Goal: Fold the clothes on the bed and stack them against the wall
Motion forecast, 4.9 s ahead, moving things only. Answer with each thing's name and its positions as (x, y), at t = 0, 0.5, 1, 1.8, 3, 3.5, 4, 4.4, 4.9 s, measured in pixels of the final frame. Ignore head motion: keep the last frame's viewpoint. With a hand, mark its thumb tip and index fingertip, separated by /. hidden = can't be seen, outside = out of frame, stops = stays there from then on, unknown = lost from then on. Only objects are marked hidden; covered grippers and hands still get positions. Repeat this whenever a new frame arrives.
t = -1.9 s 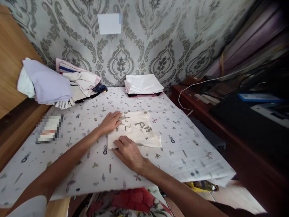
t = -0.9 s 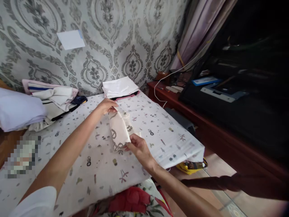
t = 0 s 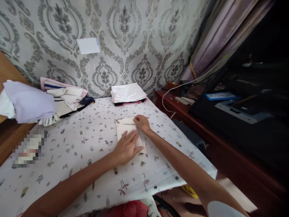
cream garment with grey lettering: (128, 132) (126, 134) (128, 139) (131, 137) (124, 91) stops
lavender Adidas T-shirt: (31, 104) (31, 104) (31, 104) (31, 104) (31, 104) (27, 100) (43, 91) (96, 95) (113, 121)
left hand: (144, 146)/(140, 134) (148, 149)/(144, 138) (156, 167)/(152, 148) (126, 144)/(125, 142) (107, 106)/(108, 103) (52, 96)/(53, 94) (42, 67)/(40, 68) (55, 71)/(60, 69) (74, 120)/(74, 120)
right hand: (134, 119)/(134, 120) (124, 120)/(121, 116) (107, 123)/(105, 118) (126, 121)/(128, 118) (120, 91)/(120, 87) unknown

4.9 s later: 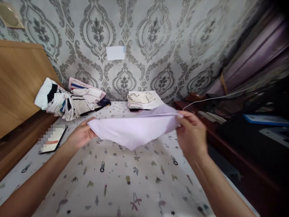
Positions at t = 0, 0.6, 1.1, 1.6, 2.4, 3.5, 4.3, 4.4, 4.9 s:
lavender Adidas T-shirt: (133, 130) (127, 139) (132, 140) (123, 166) (124, 166) (120, 139) (122, 138) (122, 139) (121, 153)
left hand: (95, 122)/(95, 121) (84, 125)/(81, 125) (107, 128)/(104, 129) (86, 146)/(80, 150) (102, 119)/(103, 120) (94, 112)/(93, 112) (93, 159)/(98, 157) unknown
right hand: (174, 115)/(176, 113) (163, 138)/(159, 135) (166, 141)/(165, 143) outside (170, 164)/(168, 162) (154, 112)/(154, 108) (175, 166)/(174, 168) (180, 170)/(180, 173) (187, 161)/(185, 160)

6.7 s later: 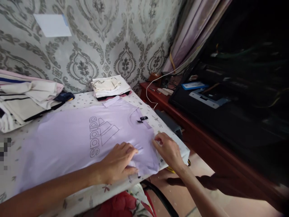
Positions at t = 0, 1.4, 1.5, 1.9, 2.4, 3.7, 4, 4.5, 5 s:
lavender Adidas T-shirt: (88, 142) (88, 142) (84, 145) (84, 142) (89, 140) (91, 139) (100, 135) (98, 136) (98, 138)
left hand: (138, 169)/(139, 159) outside outside/(8, 212) (14, 167)/(20, 162) (26, 162)/(17, 165) (68, 129)/(70, 123) (47, 117)/(49, 117) (59, 114)/(58, 109) (57, 117)/(56, 112)

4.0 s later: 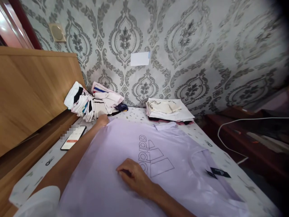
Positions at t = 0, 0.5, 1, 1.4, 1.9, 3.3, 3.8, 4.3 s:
lavender Adidas T-shirt: (142, 158) (141, 159) (136, 160) (136, 162) (135, 163) (131, 166) (139, 170) (135, 170)
left hand: (108, 120)/(108, 120) (117, 121)/(116, 117) (113, 123)/(112, 118) (113, 123)/(113, 118) (113, 120)/(114, 118) (107, 123)/(107, 123) unknown
right hand: (122, 172)/(116, 173) (122, 173)/(117, 174) (122, 174)/(117, 173) (167, 145)/(162, 142) (179, 129)/(173, 123) (195, 156)/(194, 159) (208, 171)/(201, 171) (204, 152)/(199, 154)

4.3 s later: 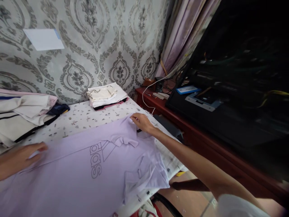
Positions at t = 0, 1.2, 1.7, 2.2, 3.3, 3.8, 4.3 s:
lavender Adidas T-shirt: (88, 168) (89, 174) (88, 182) (88, 179) (95, 176) (96, 168) (78, 185)
right hand: (132, 118)/(131, 121) (131, 129)/(129, 126) (132, 136)/(134, 138) (130, 144)/(126, 129) (121, 134)/(118, 131) (110, 136)/(110, 127) (140, 139)/(140, 144)

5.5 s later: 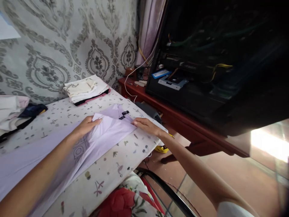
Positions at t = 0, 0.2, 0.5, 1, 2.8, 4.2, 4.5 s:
lavender Adidas T-shirt: (75, 151) (78, 150) (76, 150) (74, 151) (72, 149) (68, 148) (69, 149)
left hand: (104, 120)/(101, 124) (103, 120)/(99, 124) (104, 120)/(100, 124) (89, 149)/(86, 140) outside (99, 117)/(98, 116) (100, 113)/(99, 114)
right hand: (133, 123)/(131, 126) (134, 128)/(131, 124) (132, 125)/(128, 121) (99, 121)/(103, 122) (119, 122)/(120, 118) (125, 124)/(122, 121) (131, 125)/(126, 123)

